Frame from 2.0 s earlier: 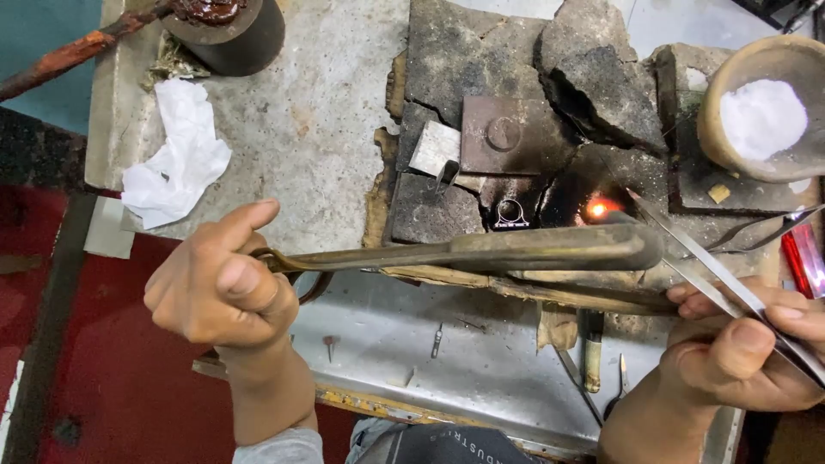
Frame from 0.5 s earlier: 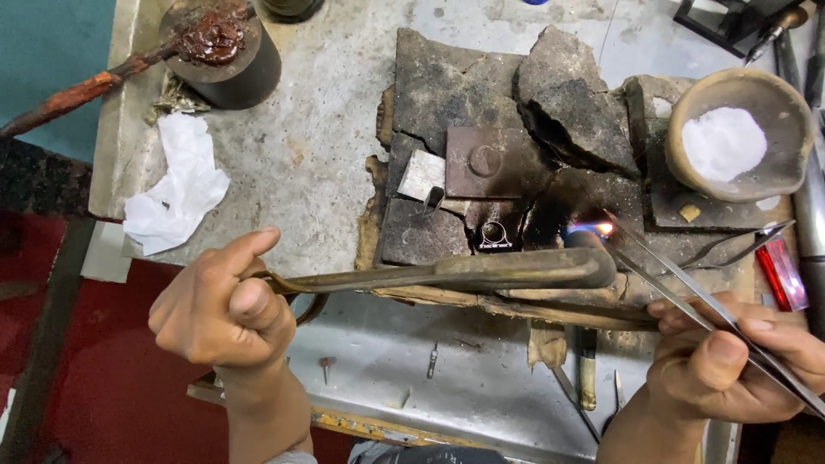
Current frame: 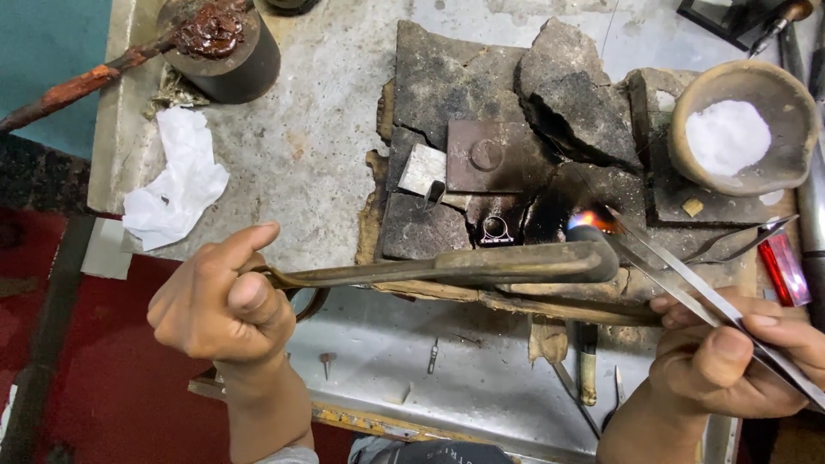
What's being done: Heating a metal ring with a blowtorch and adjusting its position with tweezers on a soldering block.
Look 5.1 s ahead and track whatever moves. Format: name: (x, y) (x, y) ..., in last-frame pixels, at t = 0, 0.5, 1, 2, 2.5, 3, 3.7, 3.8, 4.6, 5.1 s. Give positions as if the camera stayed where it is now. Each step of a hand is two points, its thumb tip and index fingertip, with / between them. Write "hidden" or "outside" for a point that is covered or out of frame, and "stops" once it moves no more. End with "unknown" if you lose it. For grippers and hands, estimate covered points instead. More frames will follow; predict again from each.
left hand: (243, 289)/(268, 229) (252, 288)/(271, 231) (222, 278)/(268, 236) (249, 282)/(273, 231) (232, 279)/(273, 233) stops

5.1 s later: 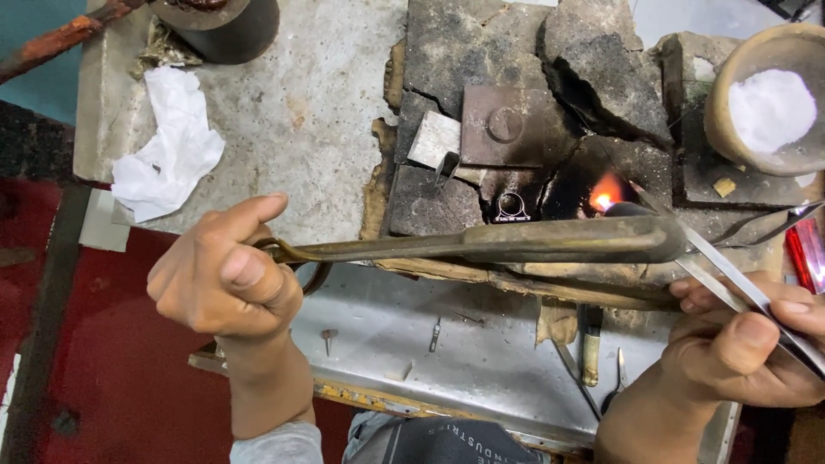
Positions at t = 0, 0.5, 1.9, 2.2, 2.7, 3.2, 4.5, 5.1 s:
brass blowtorch: (474, 242) (475, 244) (444, 249) (452, 252) (311, 245) (305, 238) (311, 245) (342, 291)
long steel tweezers: (737, 286) (735, 288) (723, 315) (730, 311) outside outside outside (676, 316)
left hand: (224, 256)/(270, 202) (225, 257)/(269, 205) (179, 263)/(239, 212) (189, 260)/(246, 208) (48, 309)/(132, 219) (57, 295)/(146, 215) (44, 299)/(139, 218) (30, 315)/(137, 233)
right hand: (763, 320)/(779, 305) (759, 319)/(780, 302) (739, 334)/(764, 337) (750, 334)/(773, 334) outside/(810, 272) outside outside (719, 344)/(739, 332)

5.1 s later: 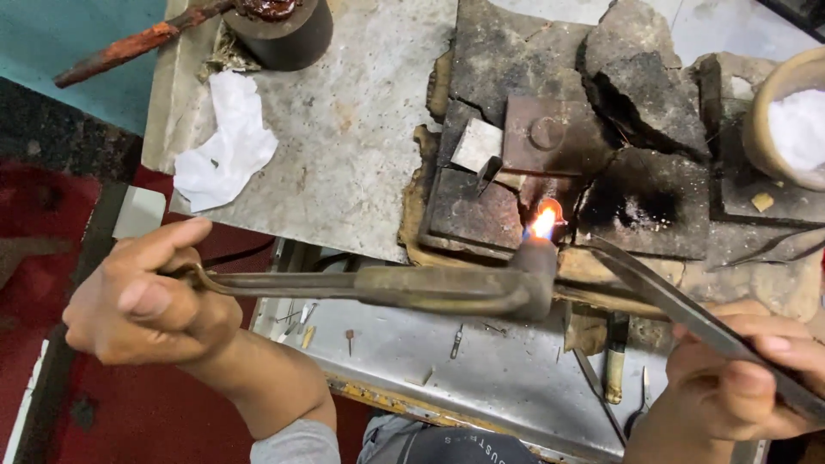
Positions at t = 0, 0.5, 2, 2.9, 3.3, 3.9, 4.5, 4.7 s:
brass blowtorch: (380, 285) (383, 303) (411, 284) (413, 282) (412, 283) (415, 284) (416, 282) (421, 279)
long steel tweezers: (706, 330) (667, 336) (674, 339) stops
left hand: (118, 283)/(199, 220) (117, 289)/(192, 230) (144, 278)/(209, 221) (138, 282)/(209, 220) (140, 280)/(212, 220) (146, 278)/(215, 221) (152, 278)/(220, 224) (166, 276)/(222, 220)
right hand: (752, 359)/(772, 349) (668, 350)/(703, 338) (668, 349)/(703, 340) (669, 345)/(701, 336) (661, 341)/(696, 332) (674, 349)/(706, 340) (670, 348)/(703, 338) (664, 344)/(699, 335)

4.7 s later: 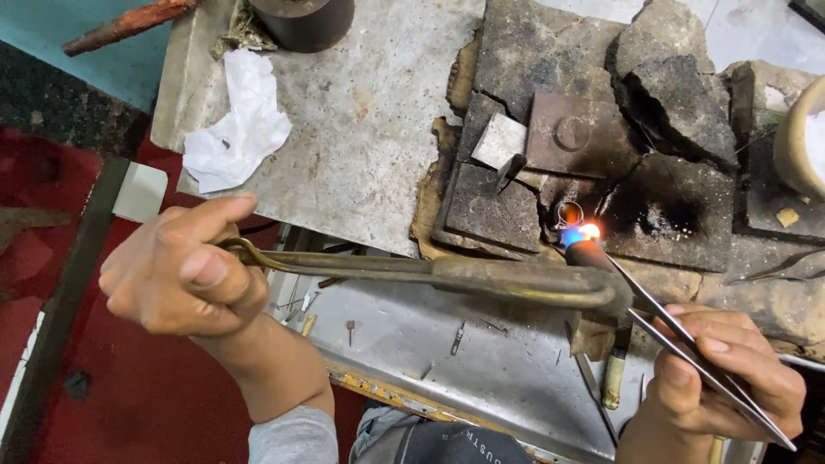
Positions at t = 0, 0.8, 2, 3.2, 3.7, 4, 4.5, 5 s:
brass blowtorch: (441, 275) (432, 270) (446, 292) (438, 297) (417, 308) (454, 305) (502, 277) (519, 277)
long steel tweezers: (691, 351) (680, 345) (683, 347) (707, 349) (803, 242) outside (795, 328) (775, 321)
left hand: (186, 257)/(240, 201) (189, 251)/(239, 205) (194, 268)/(239, 215) (176, 283)/(229, 215) (168, 285)/(223, 212) (232, 248)/(285, 204) (304, 239)/(338, 204) (311, 237)/(343, 205)
right hand: (678, 354)/(715, 347) (676, 352)/(712, 347) (676, 359)/(710, 348) (721, 377)/(751, 371) outside/(795, 347) outside/(807, 368) outside outside

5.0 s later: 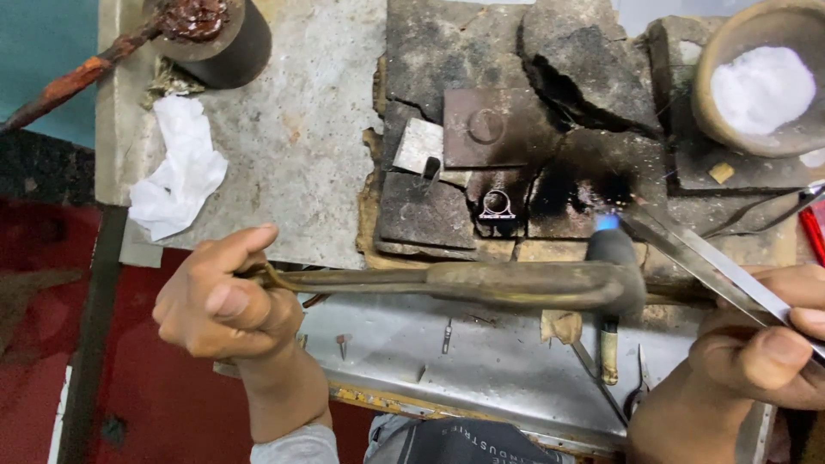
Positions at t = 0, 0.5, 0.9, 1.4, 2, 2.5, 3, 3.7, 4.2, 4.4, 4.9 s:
brass blowtorch: (445, 282) (442, 281) (447, 282) (448, 279) (451, 281) (454, 283) (459, 276) stops

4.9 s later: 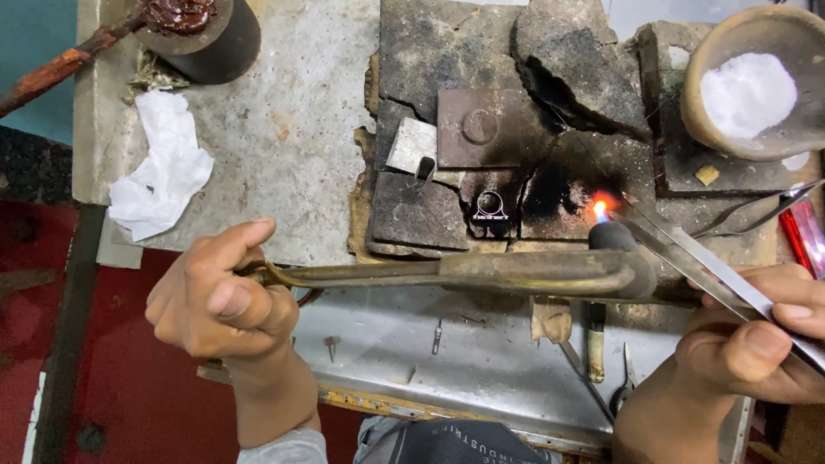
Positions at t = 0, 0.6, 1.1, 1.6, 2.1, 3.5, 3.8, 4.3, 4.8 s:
brass blowtorch: (455, 271) (453, 280) (270, 288) (209, 290) (226, 300) (331, 336) (338, 346) (360, 330) (375, 325)
long steel tweezers: (724, 276) (722, 280) outside outside outside (623, 308) (622, 311) (615, 311) (628, 312)
left hand: (208, 285)/(258, 230) (205, 293)/(257, 234) (31, 357)/(119, 257) outside/(77, 278) outside/(86, 274) (49, 351)/(131, 270) (51, 365)/(123, 276) (82, 352)/(148, 268) (94, 353)/(162, 267)
right hand: (779, 330)/(786, 317) (779, 337)/(785, 321) outside outside outside (639, 347)/(674, 333) (637, 346)/(671, 328) (626, 340)/(665, 328) (638, 338)/(667, 324)

